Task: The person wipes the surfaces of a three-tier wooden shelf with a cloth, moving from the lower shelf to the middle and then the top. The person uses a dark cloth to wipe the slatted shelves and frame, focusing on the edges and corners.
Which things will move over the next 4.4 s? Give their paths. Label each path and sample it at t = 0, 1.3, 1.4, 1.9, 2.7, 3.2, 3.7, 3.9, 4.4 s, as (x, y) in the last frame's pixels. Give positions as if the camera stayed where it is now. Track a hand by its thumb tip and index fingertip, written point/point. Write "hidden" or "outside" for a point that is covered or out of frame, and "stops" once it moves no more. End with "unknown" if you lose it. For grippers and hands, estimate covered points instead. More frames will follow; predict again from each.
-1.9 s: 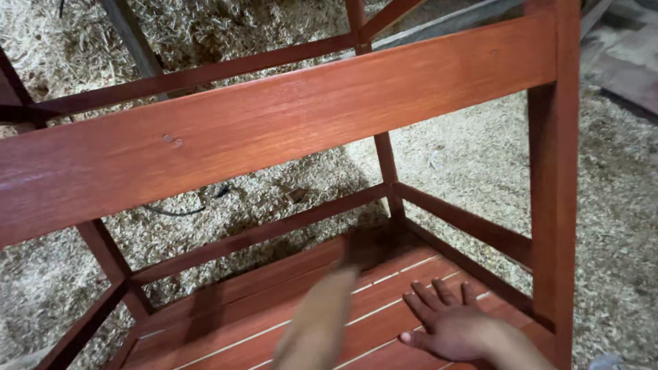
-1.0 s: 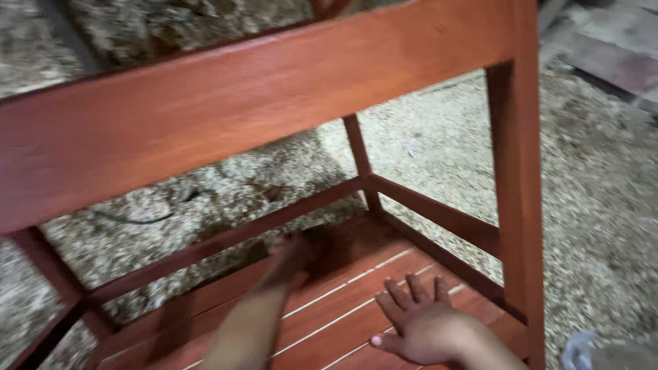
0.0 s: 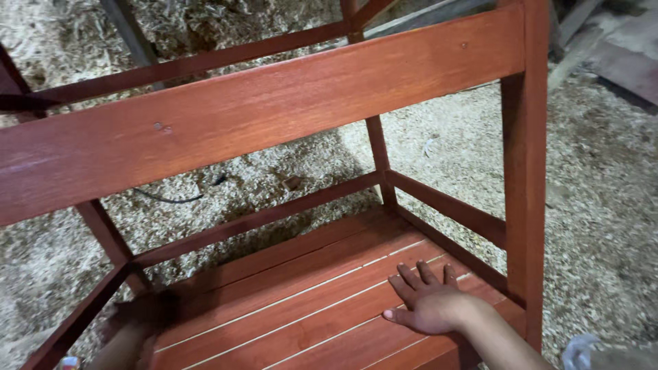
dark reddish-brown cloth: (152, 306) (181, 293) (203, 287) (221, 283) (349, 238) (384, 222) (201, 294) (151, 311) (349, 237)
left hand: (202, 291)/(200, 283) (204, 300)/(204, 274) (215, 300)/(216, 272) (237, 293)/(238, 278) (347, 244)/(343, 234) (393, 228)/(388, 221) (213, 296)/(211, 289) (165, 308)/(158, 303) (356, 246)/(350, 242)

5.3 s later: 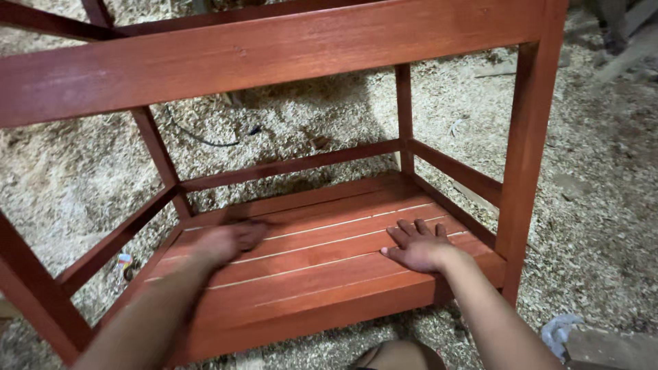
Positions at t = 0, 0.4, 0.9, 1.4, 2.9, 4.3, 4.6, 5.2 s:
dark reddish-brown cloth: (245, 233) (221, 237) (377, 210) (208, 242) (202, 235) (179, 240) (270, 229) (394, 212)
left hand: (250, 239)/(261, 233) (233, 245)/(243, 232) (368, 224)/(386, 208) (218, 244)/(226, 240) (214, 239)/(223, 228) (210, 242)/(198, 234) (298, 237)/(298, 219) (392, 199)/(404, 197)
right hand: (384, 252)/(390, 228) (381, 251)/(387, 226) (380, 249)/(387, 219) (385, 250)/(390, 227) (409, 258)/(424, 229) (422, 252)/(432, 227) (435, 249)/(435, 223) (460, 272)/(452, 250)

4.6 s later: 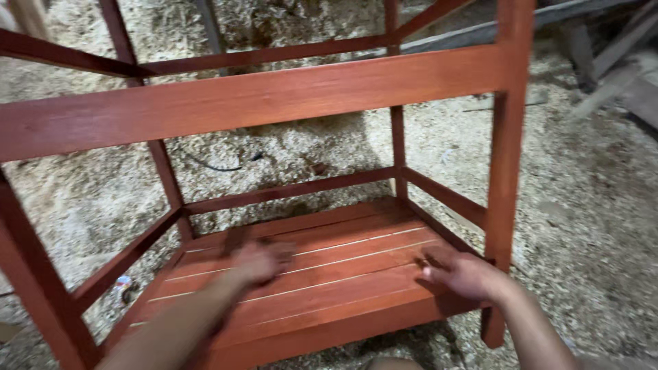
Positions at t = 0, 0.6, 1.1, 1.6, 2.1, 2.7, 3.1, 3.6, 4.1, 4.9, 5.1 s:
dark reddish-brown cloth: (269, 254) (389, 238) (157, 288) (365, 254) (418, 239) (158, 294) (359, 260) (415, 257) (155, 305) (467, 256) (467, 262)
left hand: (296, 262)/(297, 244) (387, 226)/(398, 224) (166, 302)/(171, 285) (380, 262)/(377, 255) (431, 252)/(428, 239) (173, 296)/(172, 288) (365, 264)/(364, 256) (423, 268)/(423, 263) (176, 301)/(166, 293) (464, 265)/(458, 266) (470, 270)/(464, 265)
right hand: (427, 274)/(428, 249) (450, 296)/(443, 275) (439, 290)/(430, 264) (440, 323)/(432, 275) (449, 327)/(454, 278) (466, 329)/(472, 282) (466, 328)/(473, 282) (485, 329)/(497, 284) (455, 315)/(462, 272) (501, 326)/(514, 286) (504, 323)/(517, 281)

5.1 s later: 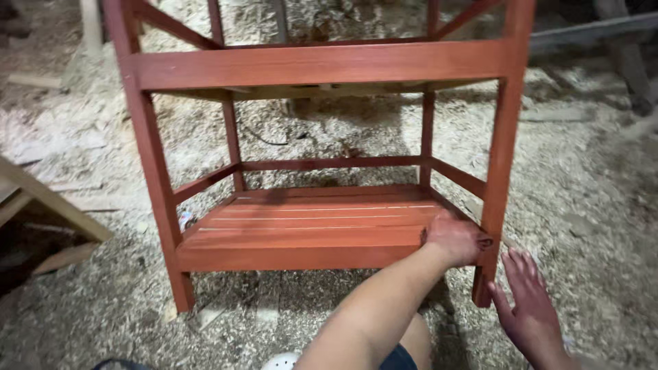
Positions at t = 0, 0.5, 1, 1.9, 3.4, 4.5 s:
dark reddish-brown cloth: (471, 239) (262, 238) (211, 226) (153, 119) (460, 241) (471, 246)
left hand: (472, 245)/(468, 243) (274, 243)/(272, 241) (219, 231)/(219, 232) (178, 142)/(176, 138) (460, 211)/(449, 207) (482, 233)/(475, 227)
right hand: (491, 286)/(508, 253) (429, 256)/(437, 222) (383, 228)/(386, 194) (305, 215)/(305, 184) (519, 262)/(532, 236) (545, 257)/(553, 234)

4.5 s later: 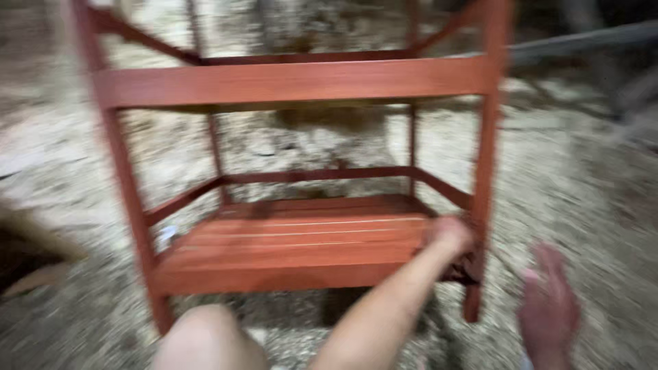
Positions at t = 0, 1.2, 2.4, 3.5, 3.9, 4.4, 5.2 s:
dark reddish-brown cloth: (459, 259) (293, 280) (179, 151) (474, 115) (410, 108) (472, 45) (486, 117)
left hand: (469, 245)/(462, 239) (307, 270)/(305, 272) (195, 163)/(177, 121) (487, 118)/(463, 103) (396, 100)/(399, 101) (461, 31)/(453, 32) (483, 93)/(470, 96)
right hand: (531, 272)/(538, 249) (399, 221)/(402, 202) (384, 210)/(378, 207) (588, 200)/(570, 196) (569, 176)/(553, 172) (574, 99)/(557, 103) (546, 84)/(529, 86)

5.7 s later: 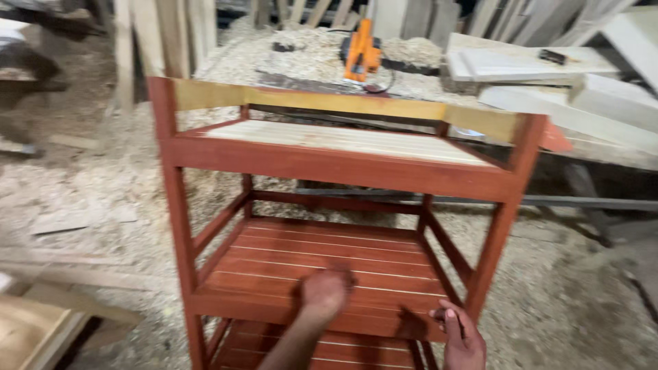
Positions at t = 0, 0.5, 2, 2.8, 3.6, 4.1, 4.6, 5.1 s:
dark reddish-brown cloth: (337, 280) (198, 297) (224, 281) (446, 306) (257, 274) (447, 287) (256, 255) (292, 256)
left hand: (342, 278)/(339, 276) (215, 286)/(213, 283) (231, 279)/(241, 265) (459, 324)/(451, 310) (268, 269)/(264, 269) (444, 292)/(441, 287) (265, 253)/(269, 252) (301, 251)/(297, 255)
right hand: (450, 311)/(443, 301) (358, 290)/(352, 283) (423, 316)/(418, 307) (489, 359)/(480, 349) (454, 334)/(450, 324) (470, 320)/(466, 310) (405, 290)/(410, 277) (423, 302)/(427, 286)

